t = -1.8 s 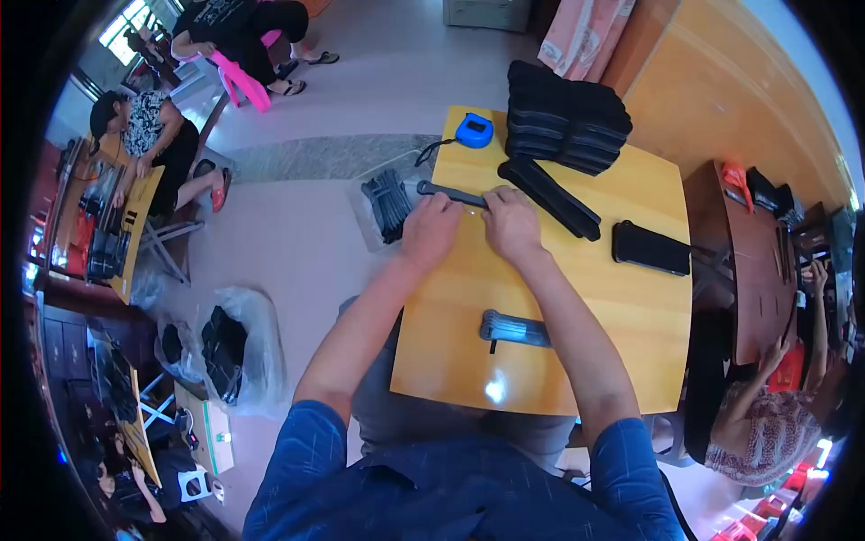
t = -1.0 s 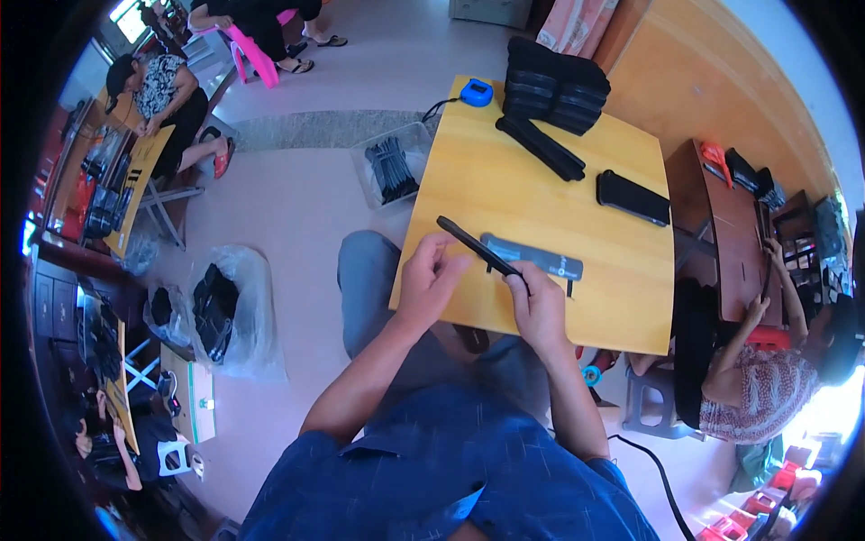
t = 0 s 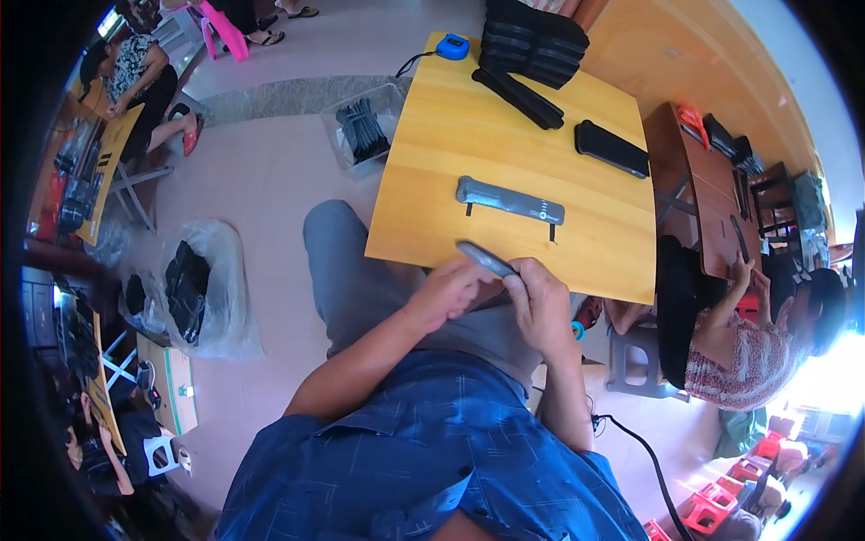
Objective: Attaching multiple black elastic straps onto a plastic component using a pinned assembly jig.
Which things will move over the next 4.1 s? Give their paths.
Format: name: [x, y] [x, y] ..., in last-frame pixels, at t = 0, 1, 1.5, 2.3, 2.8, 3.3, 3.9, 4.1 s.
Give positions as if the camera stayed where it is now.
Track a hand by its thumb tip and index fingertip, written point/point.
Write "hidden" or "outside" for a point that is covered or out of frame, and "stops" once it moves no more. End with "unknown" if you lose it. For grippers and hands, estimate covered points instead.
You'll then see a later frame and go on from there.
bunch of gray straps with logo: [497, 266] [464, 249] [469, 255] [476, 258] [475, 261] [466, 257] stops
left hand: [482, 269]/[484, 282] [423, 239]/[418, 241] [449, 255]/[447, 252] [455, 257]/[454, 256] [452, 259]/[449, 248] [444, 255]/[443, 242] [435, 246]/[442, 242] [433, 244]/[440, 241]
right hand: [507, 277]/[509, 272] [476, 254]/[479, 249] [472, 260]/[476, 251] stops

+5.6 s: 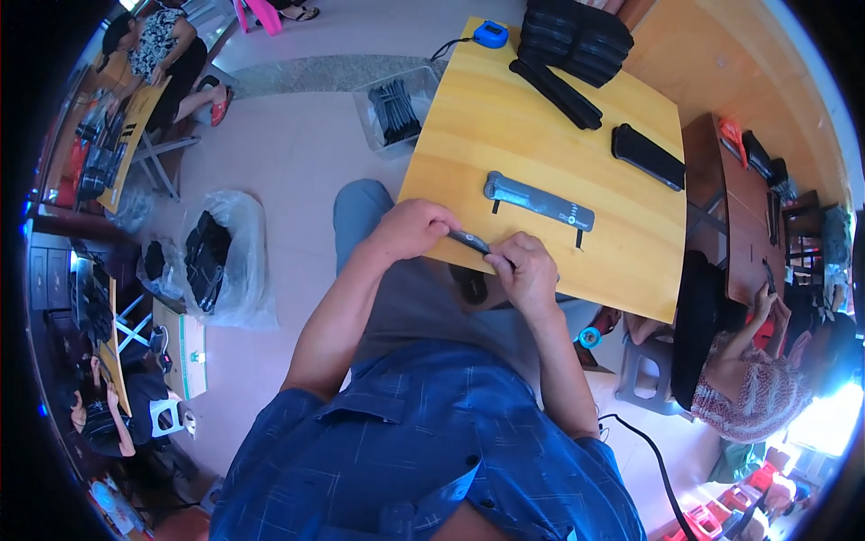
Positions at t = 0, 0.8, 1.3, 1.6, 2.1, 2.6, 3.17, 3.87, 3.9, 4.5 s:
bunch of gray straps with logo: [484, 249] [544, 245] [560, 251] [558, 256] [557, 248] [562, 255] [564, 238] [476, 211] [478, 211] [474, 287]
left hand: [443, 228]/[452, 226] [472, 235]/[482, 232] [486, 251]/[496, 251] [487, 254]/[493, 255] [489, 256]/[499, 250] [491, 255]/[505, 248] [491, 264]/[499, 261] [495, 303]/[467, 281] [494, 306]/[467, 283] [316, 188]/[294, 196]
right hand: [491, 258]/[496, 253] [487, 266]/[493, 260] [495, 256]/[487, 254] [494, 264]/[486, 265] [505, 254]/[495, 267] [510, 259]/[498, 273] [507, 264]/[495, 261] [500, 278]/[494, 297] [498, 280]/[493, 299] [524, 324]/[538, 329]

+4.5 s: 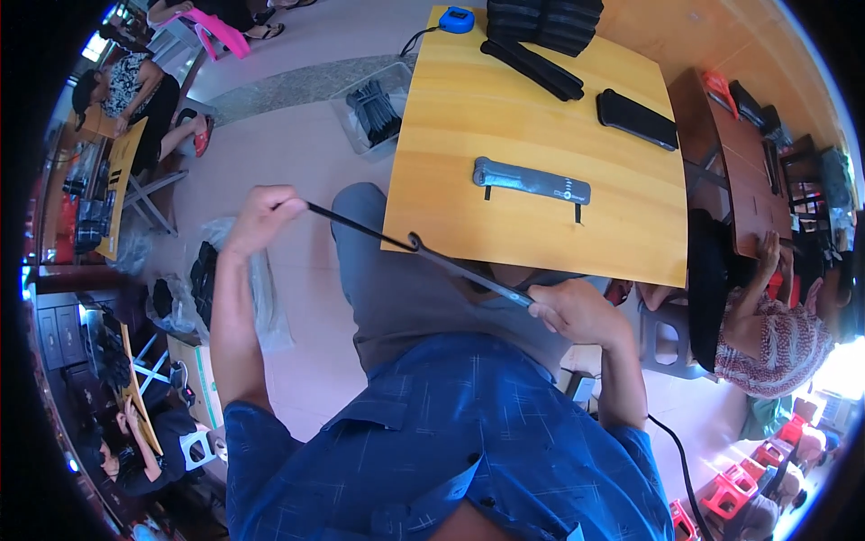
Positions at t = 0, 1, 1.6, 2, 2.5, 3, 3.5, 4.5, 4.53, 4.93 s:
bunch of gray straps with logo: [476, 277] [633, 269] [583, 270] [555, 260] [502, 250] [469, 237] [470, 243] stops
single black strap: [362, 227] [526, 133] [490, 102] stops
left hand: [302, 204]/[282, 215] [480, 117]/[463, 132] [429, 108]/[406, 112] [507, 287]/[517, 253] [454, 253]/[458, 237] [421, 233]/[417, 233] [452, 250]/[448, 246] [454, 247]/[453, 228] [454, 247]/[453, 228] [448, 248]/[437, 228]
right hand: [532, 308]/[547, 311] [587, 289]/[583, 281] [536, 284]/[534, 276] [514, 268]/[511, 254] [496, 260]/[510, 243] [477, 242]/[479, 233] [474, 246]/[474, 237] [473, 248]/[475, 239] stops

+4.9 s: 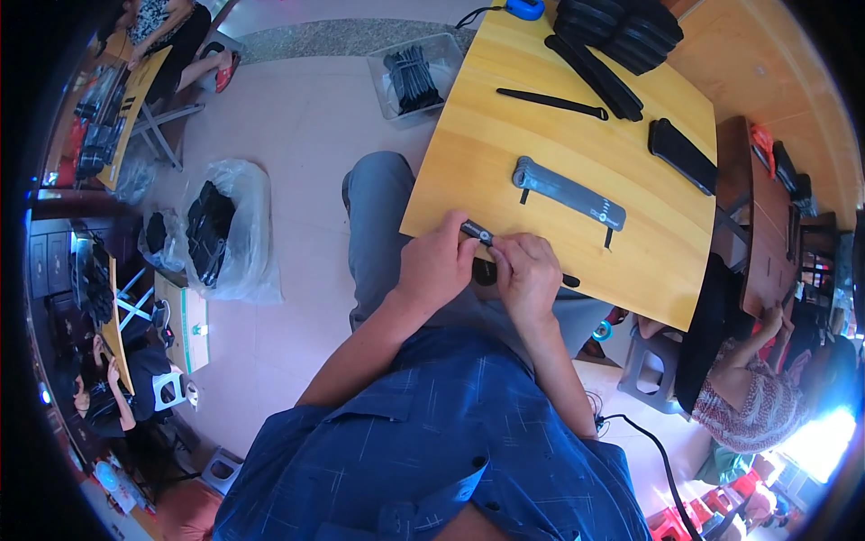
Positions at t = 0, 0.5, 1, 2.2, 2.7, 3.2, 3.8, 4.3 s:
bunch of gray straps with logo: [492, 242] [491, 241] [491, 238] [584, 267] [600, 277] [588, 284] [585, 283] [576, 264]
left hand: [472, 242]/[464, 218] [471, 236]/[467, 218] [460, 225]/[466, 214] [502, 249]/[511, 242] [514, 262]/[527, 256] [506, 260]/[516, 258] [508, 274]/[510, 268] [509, 308]/[494, 286]
right hand: [498, 250]/[500, 245] [499, 250]/[500, 245] [498, 246]/[501, 243] [514, 251]/[506, 246] [528, 263]/[521, 260] [515, 270]/[516, 267] [515, 275]/[510, 271] [511, 292]/[504, 289]

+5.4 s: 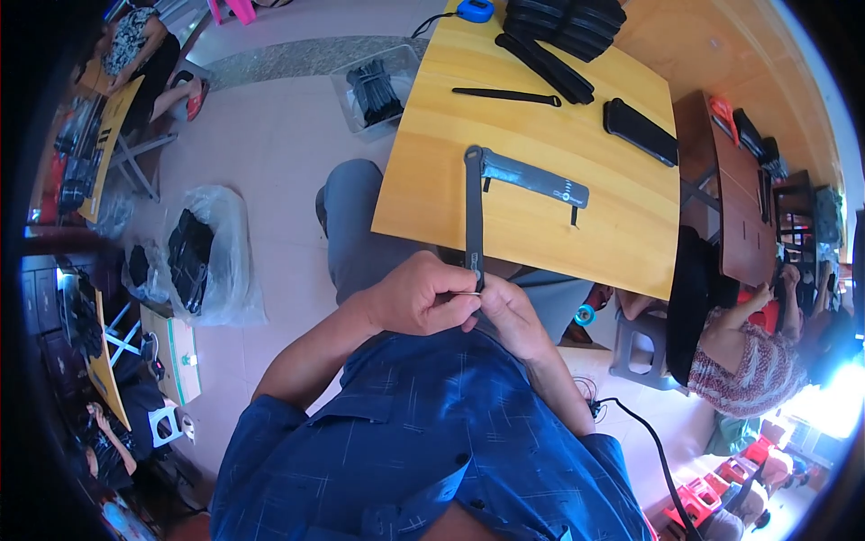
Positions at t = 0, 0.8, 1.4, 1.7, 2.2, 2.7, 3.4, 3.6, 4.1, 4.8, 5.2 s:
bunch of gray straps with logo: [474, 220] [530, 300] [533, 276] [541, 291] [601, 281] [537, 261] [482, 247] [477, 243] [474, 234] [488, 237] [489, 234]
single black strap: hidden [221, 132] [646, 180] [648, 190] [634, 183] stops
left hand: [477, 309]/[456, 314] [183, 159]/[182, 173] [637, 164]/[612, 160] [638, 169]/[616, 174] [586, 200]/[583, 179] [493, 293]/[504, 267] [447, 250]/[450, 237] [445, 243]/[448, 231] [441, 236]/[439, 221] [440, 242]/[437, 233] [439, 244]/[435, 232]
right hand: [480, 289]/[457, 298] [560, 356]/[565, 363] [516, 334]/[515, 335] [520, 345]/[520, 343] [548, 309]/[548, 307] [503, 270]/[495, 269] [482, 250]/[490, 231] [476, 250]/[478, 236] [466, 238]/[470, 226] [613, 139]/[633, 97] [612, 142]/[624, 104]

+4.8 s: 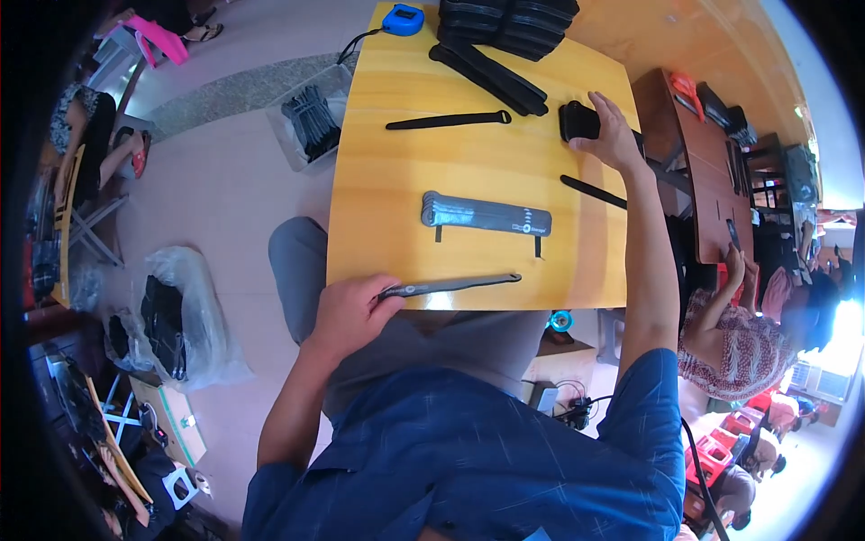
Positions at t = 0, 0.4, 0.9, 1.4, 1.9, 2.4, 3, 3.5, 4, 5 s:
bunch of gray straps with logo: [449, 284] [450, 280] [449, 280] [450, 280] [447, 280] [448, 298] [424, 284] [430, 285] stops
left hand: [400, 300]/[396, 289] [400, 302]/[393, 289] [400, 301]/[393, 288] [400, 300]/[393, 288] [399, 301]/[393, 290] [408, 310]/[403, 296] [381, 296]/[377, 289] [402, 295]/[399, 290] [406, 294]/[403, 289] [405, 288]/[403, 269]
right hand: [572, 143]/[591, 93] [571, 146]/[581, 101] [561, 144]/[572, 94] [565, 135]/[574, 97] [563, 136]/[578, 91] [479, 258]/[473, 229] [425, 288]/[422, 275] stops

